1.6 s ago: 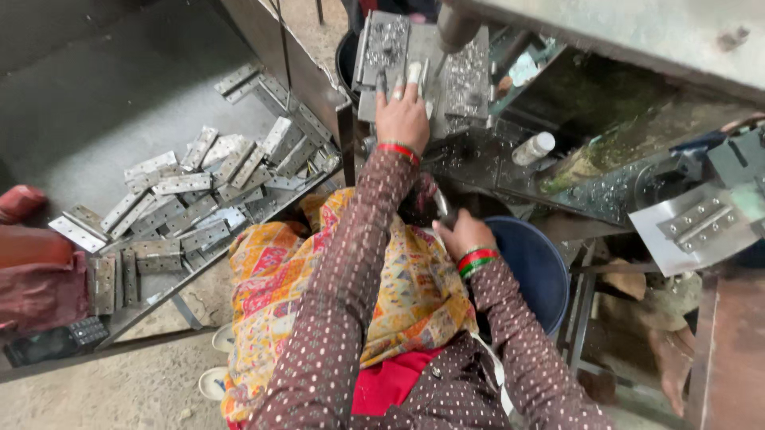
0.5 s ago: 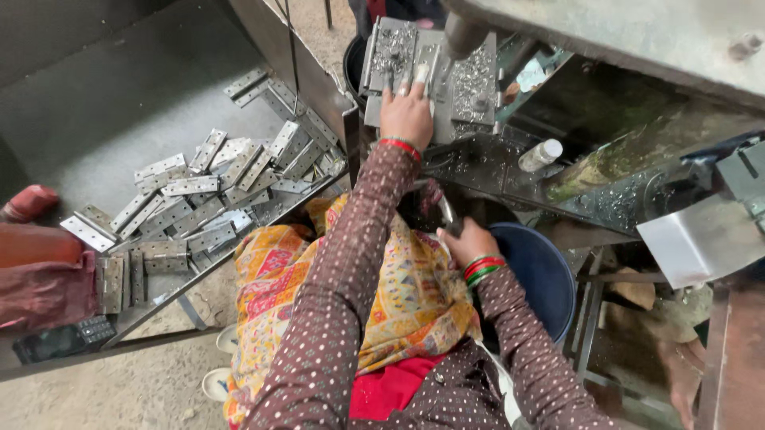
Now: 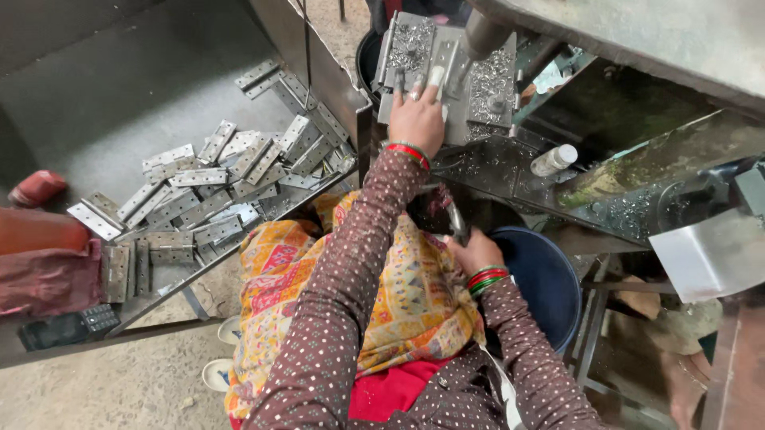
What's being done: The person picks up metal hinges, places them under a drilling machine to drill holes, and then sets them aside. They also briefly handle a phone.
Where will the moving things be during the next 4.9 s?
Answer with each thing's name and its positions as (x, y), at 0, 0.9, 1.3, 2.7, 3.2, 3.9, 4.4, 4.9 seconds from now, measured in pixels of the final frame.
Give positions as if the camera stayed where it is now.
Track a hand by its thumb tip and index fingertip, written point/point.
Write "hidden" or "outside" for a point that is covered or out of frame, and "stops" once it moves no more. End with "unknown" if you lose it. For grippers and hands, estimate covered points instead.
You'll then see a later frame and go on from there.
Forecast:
steel butt hinge: (446, 64) (447, 55) (444, 57) (444, 57) (440, 47) (446, 27) hidden hidden
steel butt hinge: (256, 159) (256, 159) (256, 159) (438, 110) (433, 94) (437, 75) (438, 72) (441, 55)
left hand: (437, 112)/(436, 113) (441, 98)/(440, 99) (388, 148)/(386, 127) (437, 149)/(434, 126) (438, 122)/(430, 116) (436, 111)/(432, 110) (434, 103)/(431, 102) (434, 93)/(433, 94)

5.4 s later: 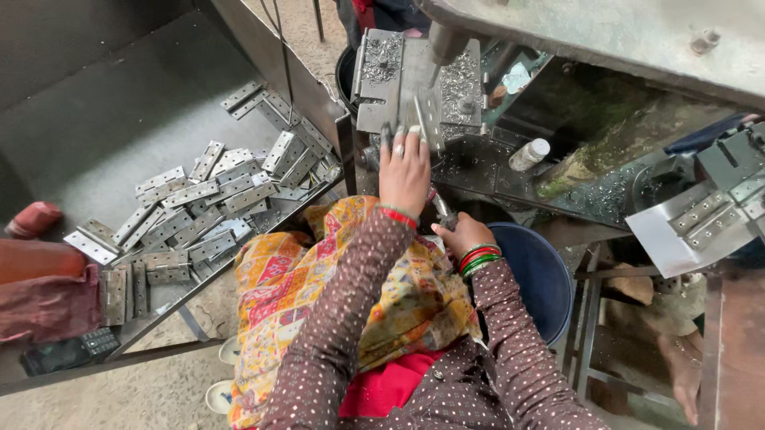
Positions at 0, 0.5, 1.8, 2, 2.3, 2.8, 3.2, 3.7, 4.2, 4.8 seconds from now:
steel butt hinge: (421, 119) (417, 97) (424, 88) (423, 83) (425, 75) (426, 62) stops
steel butt hinge: (283, 154) (283, 154) (283, 154) (283, 154) (283, 154) (283, 154) (283, 154) (282, 151) (281, 152) (418, 116)
metal drill feed lever: (441, 208) (445, 207) (439, 221) (436, 222) (441, 213) (444, 209) (441, 224) (445, 216) stops
left hand: (420, 156)/(418, 143) (430, 120)/(429, 110) (422, 113)/(420, 111) (416, 121)/(414, 119) (420, 104)/(418, 102) (420, 106)/(420, 107) (407, 138)/(404, 131) (274, 159)/(271, 149) (279, 164)/(277, 148) (419, 148)/(413, 126)

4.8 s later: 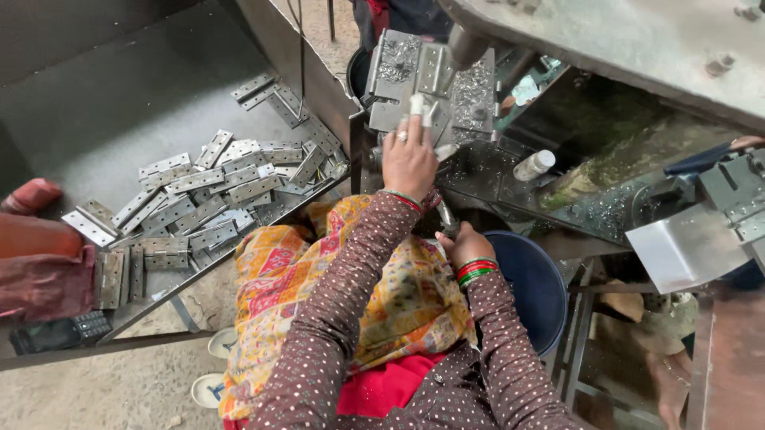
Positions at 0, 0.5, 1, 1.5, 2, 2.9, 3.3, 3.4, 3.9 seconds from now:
steel butt hinge: (436, 69) (436, 57) (434, 48) (435, 41) hidden hidden hidden hidden hidden
steel butt hinge: (428, 119) (428, 101) (427, 90) (427, 83) (431, 75) (430, 147) (421, 113) (424, 112) (425, 101)
left hand: (427, 151)/(422, 129) (426, 130)/(422, 122) (424, 121)/(421, 115) (423, 111)/(420, 110) (422, 110)/(422, 111) (422, 158)/(425, 146) (428, 126)/(428, 113) (418, 135)/(414, 117) (423, 129)/(417, 115)

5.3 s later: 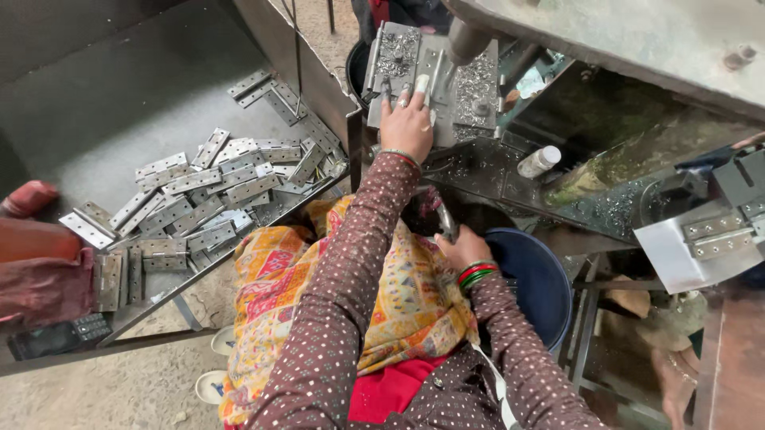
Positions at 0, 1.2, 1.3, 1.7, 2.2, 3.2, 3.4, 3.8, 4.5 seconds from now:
steel butt hinge: (433, 74) (441, 71) (441, 71) (441, 71) (441, 71) (437, 56) (439, 50) (434, 42) hidden
steel butt hinge: (307, 164) (298, 176) (300, 175) (285, 169) (396, 125) (431, 105) (430, 98) (429, 87) (431, 79)
left hand: (424, 112)/(423, 112) (307, 175)/(306, 168) (303, 173)/(302, 164) (296, 169)/(290, 161) (390, 128)/(396, 110) (427, 130)/(423, 117) (427, 133)/(424, 120) (424, 117)/(422, 112) (421, 120)/(420, 119)

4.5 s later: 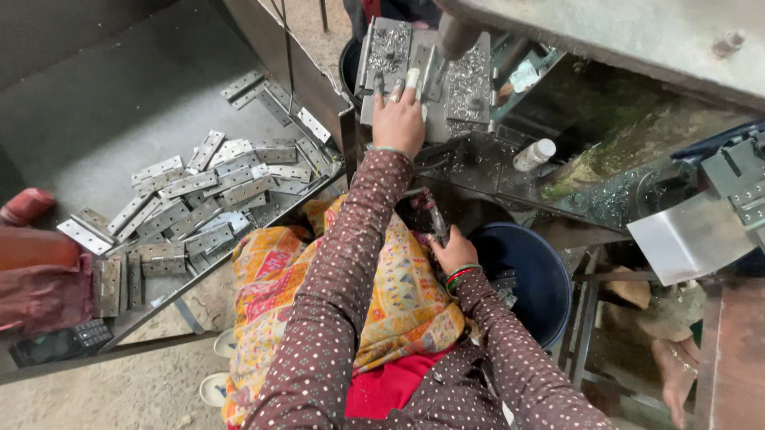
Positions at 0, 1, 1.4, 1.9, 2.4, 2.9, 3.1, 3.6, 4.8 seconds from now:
steel butt hinge: (424, 72) (429, 130) (429, 95) (426, 114) (423, 92) (425, 81) (427, 85) (425, 75) (432, 70)
metal drill feed lever: (436, 221) (446, 205) (445, 209) (444, 208) (439, 222) (438, 225) (444, 221) (444, 226) (457, 222)
left hand: (416, 114)/(415, 113) (417, 159)/(417, 145) (430, 117)/(429, 113) (420, 149)/(413, 126) (420, 123)/(416, 112) (420, 112)/(419, 109) (420, 112)/(419, 110) (418, 118)/(417, 115) (279, 184)/(278, 180)
right hand: (429, 236)/(447, 235) (437, 223)/(459, 226) (435, 225)/(455, 231) (435, 226)/(457, 228) (430, 236)/(449, 233) (430, 239)/(448, 236) (436, 234)/(453, 231) (436, 238)/(456, 234) (446, 237)/(463, 243)

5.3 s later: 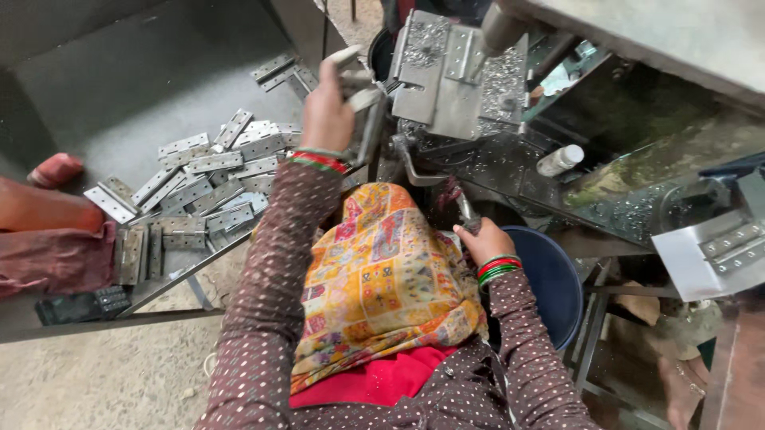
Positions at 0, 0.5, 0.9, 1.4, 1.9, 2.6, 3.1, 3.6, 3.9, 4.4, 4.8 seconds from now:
steel butt hinge: (465, 55) (465, 55) (459, 48) (458, 44) (462, 41) (466, 22) hidden hidden hidden hidden hidden
steel butt hinge: (371, 119) (442, 109) (452, 92) (451, 90) (453, 86) (455, 59) (458, 54) (454, 59) (459, 123) (441, 93) (445, 108)
metal drill feed lever: (465, 209) (460, 208) (460, 205) (456, 206) (457, 215) (458, 211) (457, 208) (458, 208) (462, 199) (449, 195) (449, 195)
left hand: (351, 96)/(343, 64) (441, 141)/(428, 122) (448, 117)/(442, 105) (447, 118)/(442, 108) (446, 114)/(444, 105) (446, 97)/(446, 97) (445, 97)/(444, 96) (443, 103)/(443, 104) (444, 150)/(446, 135) (425, 113)/(425, 93) (427, 138)/(421, 116)
right hand: (457, 227)/(475, 230) (452, 227)/(473, 231) (453, 226)/(475, 228) (448, 227)/(470, 227) (447, 230)/(467, 229) (451, 230)/(469, 232) (450, 229)/(469, 231) (450, 227)/(467, 230) (453, 220)/(475, 222) (442, 220)/(463, 222) (444, 216)/(464, 219)

